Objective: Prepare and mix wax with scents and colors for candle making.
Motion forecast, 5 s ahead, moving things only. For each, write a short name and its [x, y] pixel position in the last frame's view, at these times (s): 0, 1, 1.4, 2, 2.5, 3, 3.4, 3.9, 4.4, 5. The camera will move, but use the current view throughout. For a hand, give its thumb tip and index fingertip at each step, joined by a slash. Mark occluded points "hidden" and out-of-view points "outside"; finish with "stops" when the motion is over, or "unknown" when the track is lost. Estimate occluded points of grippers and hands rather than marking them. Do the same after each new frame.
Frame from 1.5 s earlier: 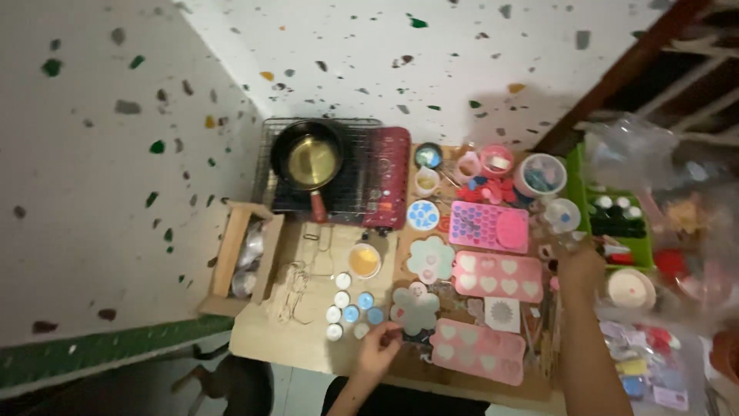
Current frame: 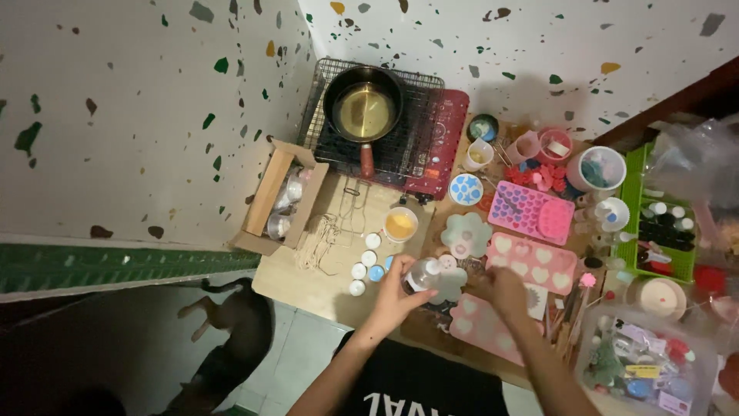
clear fragrance bottle: [423, 274] [444, 230] [441, 214] [437, 209] [431, 207] [429, 208] [432, 208] [438, 208] [436, 214] [429, 246]
left hand: [434, 293]/[418, 266] [412, 265]/[393, 243] [364, 265]/[358, 258] [356, 264]/[350, 254] [355, 265]/[349, 255] [354, 267]/[349, 257] [354, 265]/[349, 255] [354, 265]/[349, 255] [359, 258]/[355, 248] [401, 266]/[395, 250]
right hand: [481, 279]/[486, 275] [457, 231]/[446, 227] [431, 216]/[449, 204] [425, 212]/[444, 202] [418, 211]/[434, 194] [417, 213]/[434, 198] [420, 212]/[440, 201] [425, 215]/[447, 206] [420, 214]/[444, 209] [442, 241]/[425, 248]

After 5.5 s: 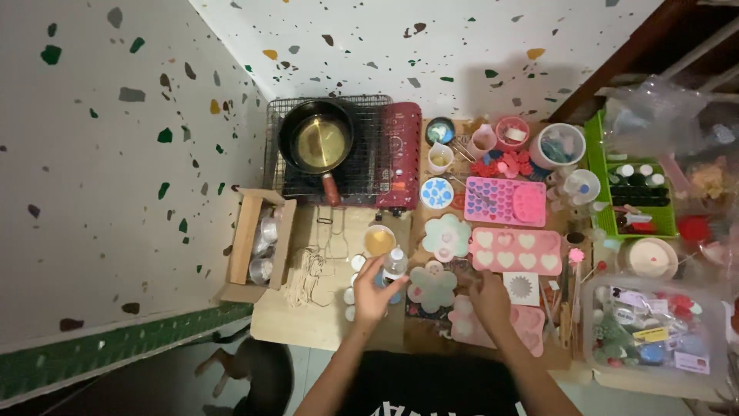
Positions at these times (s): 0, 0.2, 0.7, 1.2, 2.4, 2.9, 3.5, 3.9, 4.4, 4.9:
clear fragrance bottle: [394, 265] [403, 269] [420, 268] [432, 278] [587, 209] [578, 219] stops
left hand: [406, 277]/[390, 255] [409, 281]/[395, 257] [417, 285]/[412, 259] [426, 298]/[424, 269] [372, 273]/[373, 277] [363, 277]/[363, 284] [362, 280]/[361, 278] stops
right hand: [474, 281]/[480, 270] [463, 280]/[469, 274] [459, 258]/[456, 250] [457, 275]/[463, 280] [587, 209]/[590, 211] [663, 194]/[669, 197] [634, 202]/[658, 196] [667, 192]/[675, 195] [665, 195]/[673, 187] [666, 195]/[680, 201]

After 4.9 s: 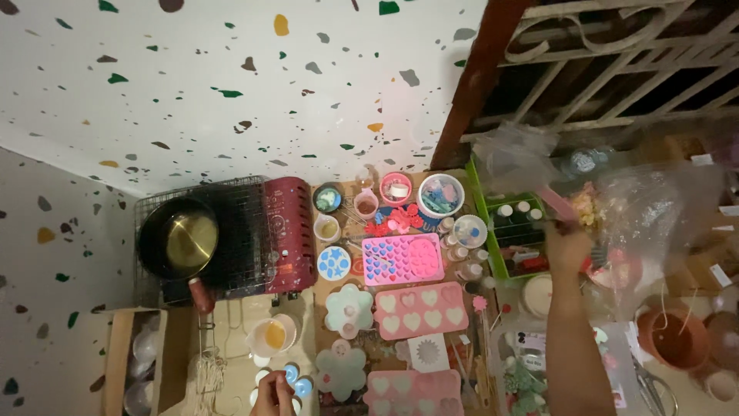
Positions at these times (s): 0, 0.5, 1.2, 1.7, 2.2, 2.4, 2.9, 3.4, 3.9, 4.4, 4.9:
green dye bottle: [555, 225] [390, 346] [305, 385] [287, 376] [282, 370] [268, 360] [251, 346] [253, 345] [255, 346] [263, 344] [264, 343]
black dye bottle cap: hidden [401, 325] [315, 371] [303, 373] [291, 384] [303, 379] [346, 373] [354, 373] [357, 376] [362, 376] [365, 378]
left hand: [280, 378]/[282, 374] [294, 354]/[295, 351] [280, 412]/[274, 397] [272, 367]/[290, 392] [275, 361]/[284, 370] [252, 356]/[266, 361] [257, 346]/[250, 345] [260, 344]/[253, 346] [262, 346]/[255, 344] [271, 342]/[262, 343] [269, 344]/[263, 343]
right hand: [542, 227]/[557, 228] [487, 275]/[473, 283] [329, 347]/[332, 363] [291, 387]/[297, 388] [283, 390]/[290, 376] [300, 389]/[304, 371] [340, 382]/[348, 366] [349, 381]/[357, 367] [352, 384]/[360, 370] [357, 383]/[366, 369] [359, 386]/[369, 372]

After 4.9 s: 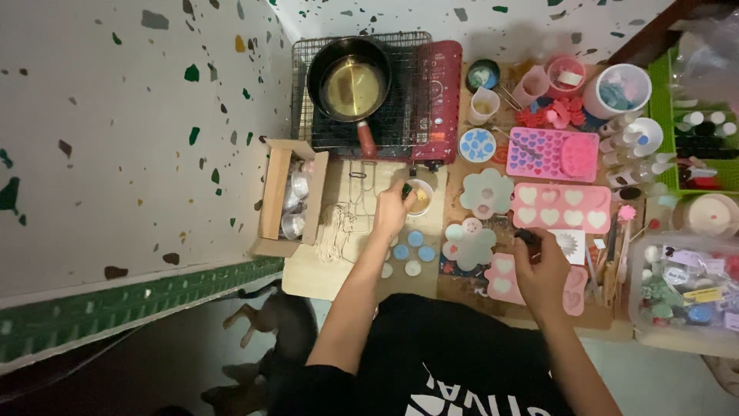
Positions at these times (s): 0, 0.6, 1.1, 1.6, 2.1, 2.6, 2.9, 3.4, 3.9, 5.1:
green dye bottle: [406, 191] [404, 191] [403, 195] [404, 194] [442, 213] [495, 220] [538, 228] outside outside [650, 187]
black dye bottle cap: [525, 236] [522, 237] [481, 236] [487, 235] [471, 220] [511, 224] [557, 234] hidden hidden [685, 197]
left hand: [413, 192]/[404, 191] [413, 191]/[403, 193] [409, 193]/[401, 193] [409, 193]/[399, 191] [429, 207]/[432, 221] [475, 212]/[477, 222] [520, 223]/[521, 224] [569, 232]/[570, 202] [492, 214]/[493, 205] [645, 176]/[653, 167]
right hand: [518, 241]/[529, 232] [515, 242]/[524, 233] [477, 246]/[483, 231] [481, 245]/[487, 231] [467, 230]/[473, 214] [524, 232]/[528, 213] [554, 238]/[553, 230] outside outside [670, 206]/[680, 197]

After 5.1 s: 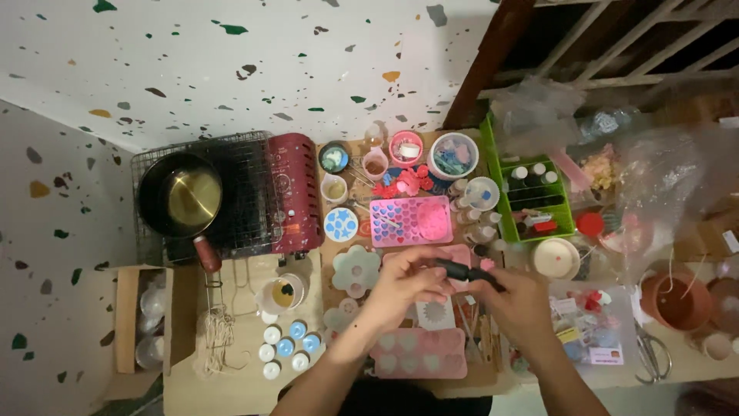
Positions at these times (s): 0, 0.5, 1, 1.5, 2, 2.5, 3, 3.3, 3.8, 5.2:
green dye bottle: [455, 270] [462, 264] [574, 188] hidden hidden hidden hidden hidden hidden hidden
black dye bottle cap: [482, 276] [487, 269] [595, 197] hidden hidden hidden hidden hidden hidden hidden
thin metal stirring spoon: hidden hidden hidden hidden hidden [402, 219] [391, 220] [300, 281] [289, 286] [285, 287]
left hand: [438, 269]/[449, 255] [447, 267]/[454, 252] [427, 263]/[426, 252] [278, 283]/[287, 286] [269, 301]/[268, 301] [258, 321]/[255, 318] [270, 319]/[263, 313] [290, 316]/[260, 294] [290, 312]/[265, 281] [291, 307]/[265, 281]
right hand: [478, 282]/[486, 270] [489, 284]/[490, 259] [585, 196]/[591, 191] [561, 183]/[567, 180] [475, 198]/[481, 196] [398, 223]/[404, 207] [392, 214]/[395, 207] [336, 284]/[328, 273] [300, 296]/[295, 282] [288, 287]/[288, 281]

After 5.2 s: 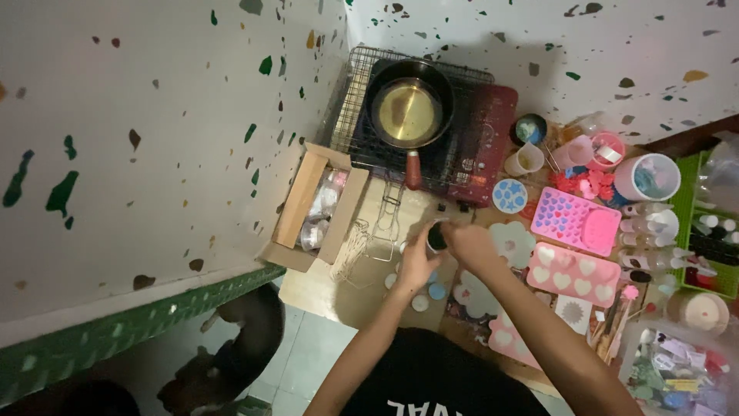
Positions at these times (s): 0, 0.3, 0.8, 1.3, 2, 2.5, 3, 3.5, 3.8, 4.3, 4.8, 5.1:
thin metal stirring spoon: [442, 233] hidden hidden hidden hidden hidden hidden hidden hidden hidden [444, 234] [456, 249]
right hand: [447, 235]/[446, 230] [449, 240]/[453, 234] [444, 250]/[445, 247] [434, 253]/[436, 244] [437, 244]/[438, 244] [441, 237]/[441, 232] [444, 249]/[449, 241] [440, 243]/[442, 244] [443, 235]/[443, 231] [447, 243]/[451, 237] [450, 241]/[454, 242] [472, 273]/[467, 262]

